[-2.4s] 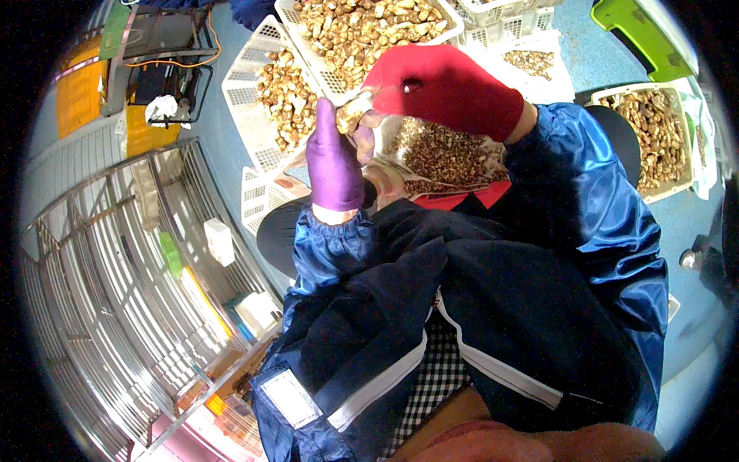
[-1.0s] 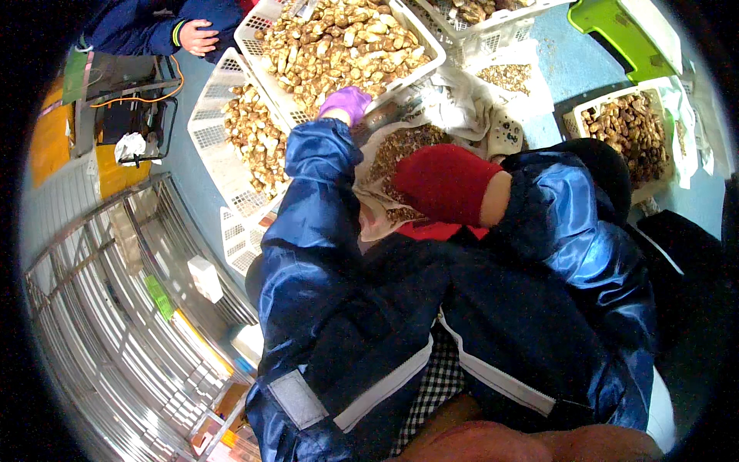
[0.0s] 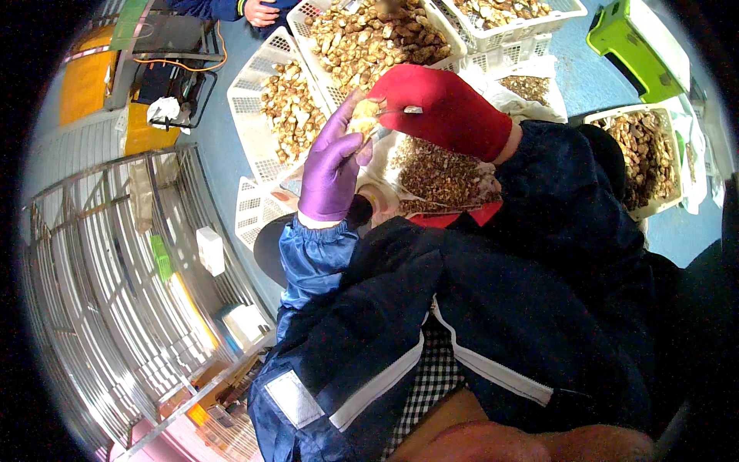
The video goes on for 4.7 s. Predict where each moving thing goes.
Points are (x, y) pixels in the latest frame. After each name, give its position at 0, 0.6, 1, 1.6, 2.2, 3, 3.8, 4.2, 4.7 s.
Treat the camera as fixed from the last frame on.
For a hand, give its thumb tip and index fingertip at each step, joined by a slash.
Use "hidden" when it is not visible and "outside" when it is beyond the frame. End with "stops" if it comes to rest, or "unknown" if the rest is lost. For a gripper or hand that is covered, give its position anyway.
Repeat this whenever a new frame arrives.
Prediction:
brown and white mushroom: (365, 118) (422, 149) (448, 145) (416, 156) (377, 76) (367, 88) (371, 88) (378, 91) (377, 97)
left hand: (363, 137)/(365, 97) (416, 162)/(423, 133) (444, 159)/(453, 126) (406, 156)/(416, 133) (380, 94)/(388, 71) (368, 106)/(383, 106) (371, 109)/(382, 73) (384, 105)/(382, 65) (382, 106)/(382, 69)
right hand: (390, 122)/(382, 104) (430, 159)/(436, 142) (452, 158)/(459, 140) (425, 154)/(431, 142) (392, 79)/(394, 65) (392, 94)/(391, 78) (400, 104)/(408, 99) (393, 102)/(399, 93) (391, 91)/(396, 77)

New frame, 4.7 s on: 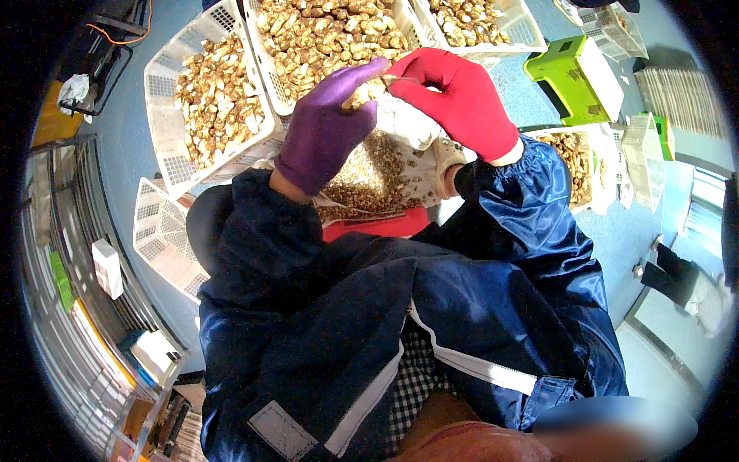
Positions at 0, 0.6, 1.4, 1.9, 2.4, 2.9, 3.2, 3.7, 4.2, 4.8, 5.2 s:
brown and white mushroom: (366, 92) (366, 91) (368, 96) (364, 93) (366, 94) (371, 103) (376, 112) (370, 108) (375, 100) (381, 104) (369, 116)
small metal knife: (398, 79) (395, 90) (411, 79) (406, 86) (412, 85) (410, 97) (414, 97) (410, 96) (396, 103) (398, 91) (394, 103)
left hand: (370, 105)/(380, 62) (382, 103)/(381, 62) (378, 107)/(385, 65) (374, 107)/(381, 75) (378, 109)/(380, 62) (375, 114)/(395, 49) (375, 129)/(401, 57) (381, 122)/(373, 44) (376, 113)/(387, 65) (373, 114)/(392, 68) (376, 127)/(382, 87)
right hand: (394, 91)/(397, 75) (395, 101)/(400, 89) (407, 92)/(405, 90) (402, 95)/(398, 83) (406, 98)/(405, 80) (408, 106)/(413, 105) (411, 110)/(415, 118) (405, 109)/(401, 98) (396, 113)/(404, 109) (402, 103)/(402, 98) (398, 118)/(402, 122)

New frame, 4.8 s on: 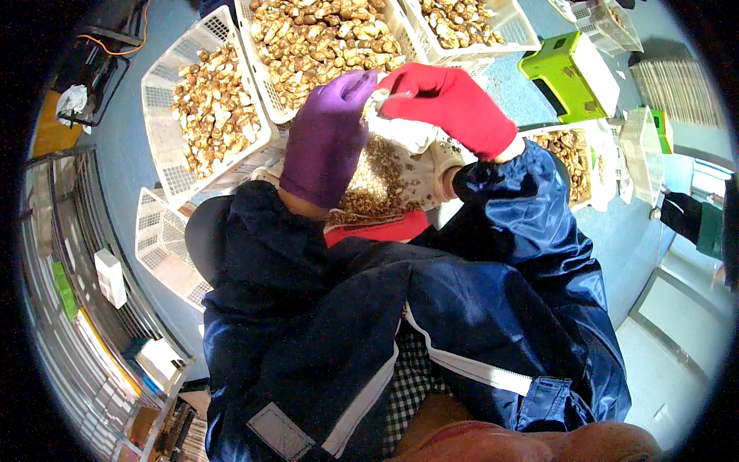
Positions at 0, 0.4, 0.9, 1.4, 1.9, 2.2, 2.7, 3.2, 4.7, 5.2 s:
brown and white mushroom: (371, 110) (360, 122) hidden hidden hidden hidden hidden hidden hidden hidden
brown and white mushroom: hidden hidden hidden hidden (313, 45) (335, 72) (340, 96) (349, 99) (361, 108) (353, 101)
small metal knife: (387, 96) (384, 108) hidden hidden hidden (378, 63) (377, 84) hidden (392, 90) (389, 102)
left hand: (364, 120)/(380, 73) (367, 133)/(371, 93) (253, 85)/(226, 74) (323, 42)/(308, 31) (295, 31)/(293, 27) (306, 76)/(311, 62) (347, 124)/(351, 71) (344, 123)/(356, 78) (342, 125)/(372, 88) (347, 123)/(365, 81)
right hand: (391, 108)/(391, 103) (388, 124)/(393, 127) (378, 160)/(369, 142) (373, 158)/(370, 148) (376, 124)/(374, 111) (385, 94)/(382, 75) (384, 99)/(381, 83) (389, 101)/(391, 98) (391, 101)/(399, 107) (386, 111)/(401, 110)

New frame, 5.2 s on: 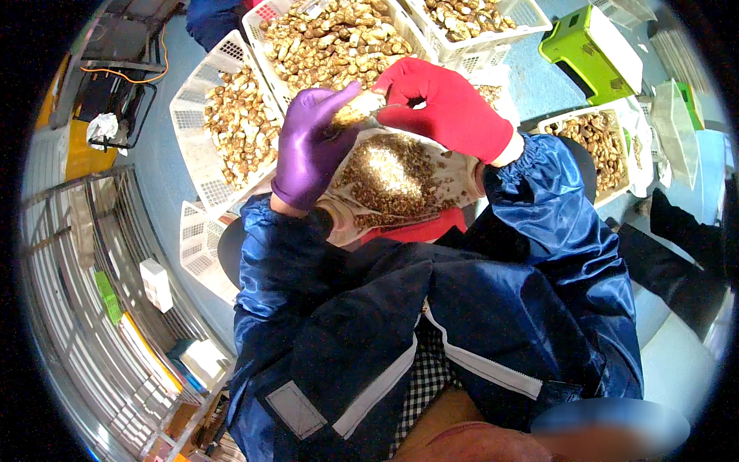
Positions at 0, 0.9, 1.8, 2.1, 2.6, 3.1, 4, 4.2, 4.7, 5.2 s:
brown and white mushroom: (357, 110) (356, 108) (357, 104) (362, 103) (363, 103) (344, 103) (340, 105) (341, 106) (350, 103) (354, 113)
small metal knife: (389, 106) (389, 97) (382, 94) (383, 98) (391, 86) hidden hidden hidden hidden (367, 93)
left hand: (355, 131)/(362, 90) (358, 126)/(358, 87) (360, 114)/(362, 91) (357, 110)/(366, 95) (346, 117)/(370, 118) (348, 119)/(353, 95) (347, 123)/(359, 107) (351, 125)/(363, 114) (353, 120)/(344, 88) (358, 121)/(358, 95)
right hand: (388, 116)/(402, 112) (392, 105)/(400, 103) (381, 102)/(391, 101) (388, 99)/(399, 99) (388, 100)/(398, 99) (364, 111)/(373, 99) (357, 115)/(367, 104) (357, 117)/(367, 109) (372, 108)/(371, 94) (378, 101)/(378, 94)

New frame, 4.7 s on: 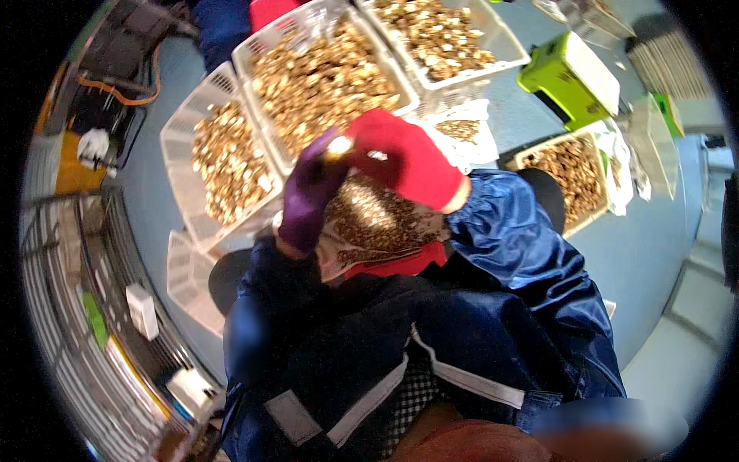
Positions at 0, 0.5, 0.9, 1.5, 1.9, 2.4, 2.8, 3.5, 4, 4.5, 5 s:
brown and white mushroom: (337, 150) (341, 160) (341, 165) (340, 159) (346, 158) (342, 183) hidden hidden hidden hidden hidden
small brown and white mushroom: hidden hidden hidden hidden hidden hidden hidden (349, 128) (347, 152) (351, 159) (362, 155)
small metal knife: hidden (353, 144) (354, 146) (354, 160) (356, 161) (358, 157) (370, 148) (391, 133) (367, 150) (366, 149) (374, 151)
left hand: (340, 167)/(331, 135) (345, 169)/(345, 143) (343, 177)/(340, 143) (335, 166)/(340, 137) (334, 164)/(346, 144) (325, 177)/(343, 167) (256, 148)/(238, 139) (356, 135)/(355, 121) (358, 164)/(360, 143) (364, 169)/(360, 140) (357, 168)/(369, 131)
right hand: (358, 159)/(357, 145) (364, 152)/(363, 144) (363, 156)/(366, 153) (357, 163)/(358, 156) (358, 163)/(365, 154) (363, 170)/(374, 167) (381, 205)/(374, 190) (387, 145)/(386, 133) (376, 160)/(373, 140) (372, 160)/(373, 148) (380, 159)/(385, 152)

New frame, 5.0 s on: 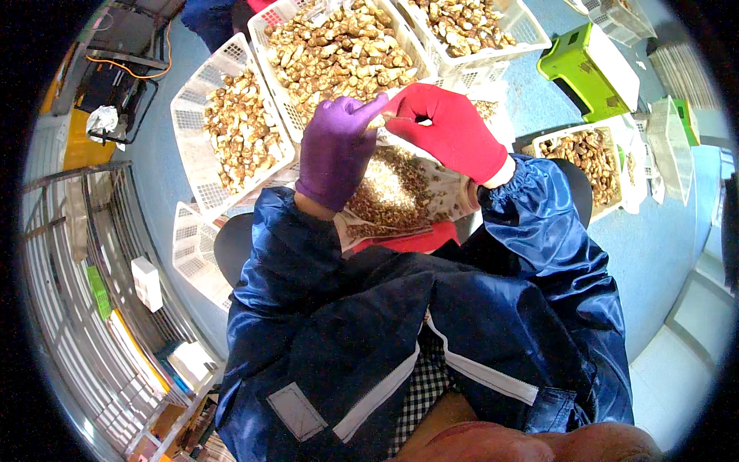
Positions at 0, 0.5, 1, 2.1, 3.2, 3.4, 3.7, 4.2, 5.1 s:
small brown and white mushroom: (376, 120) (376, 121) (372, 123) (294, 128) hidden hidden hidden hidden hidden
small brown and white mushroom: hidden hidden hidden hidden (363, 104) (359, 111) (357, 112) (357, 122) (368, 115)
small metal knife: (389, 115) (387, 117) (396, 107) hidden (387, 96) (385, 102) (382, 102) (394, 106) (384, 108)
left hand: (371, 133)/(385, 95) (367, 124)/(388, 92) (380, 139)/(384, 102) (294, 132)/(295, 122) (348, 111)/(352, 94) (358, 127)/(355, 102) (359, 129)/(356, 102) (363, 133)/(360, 110) (353, 119)/(368, 103)
right hand: (396, 125)/(401, 117) (398, 123)/(401, 122) (394, 120)/(401, 121) (394, 148)/(403, 145) (393, 118)/(389, 102) (391, 126)/(394, 114) (389, 118)/(391, 109) (390, 119)/(396, 116) (391, 120)/(394, 117)

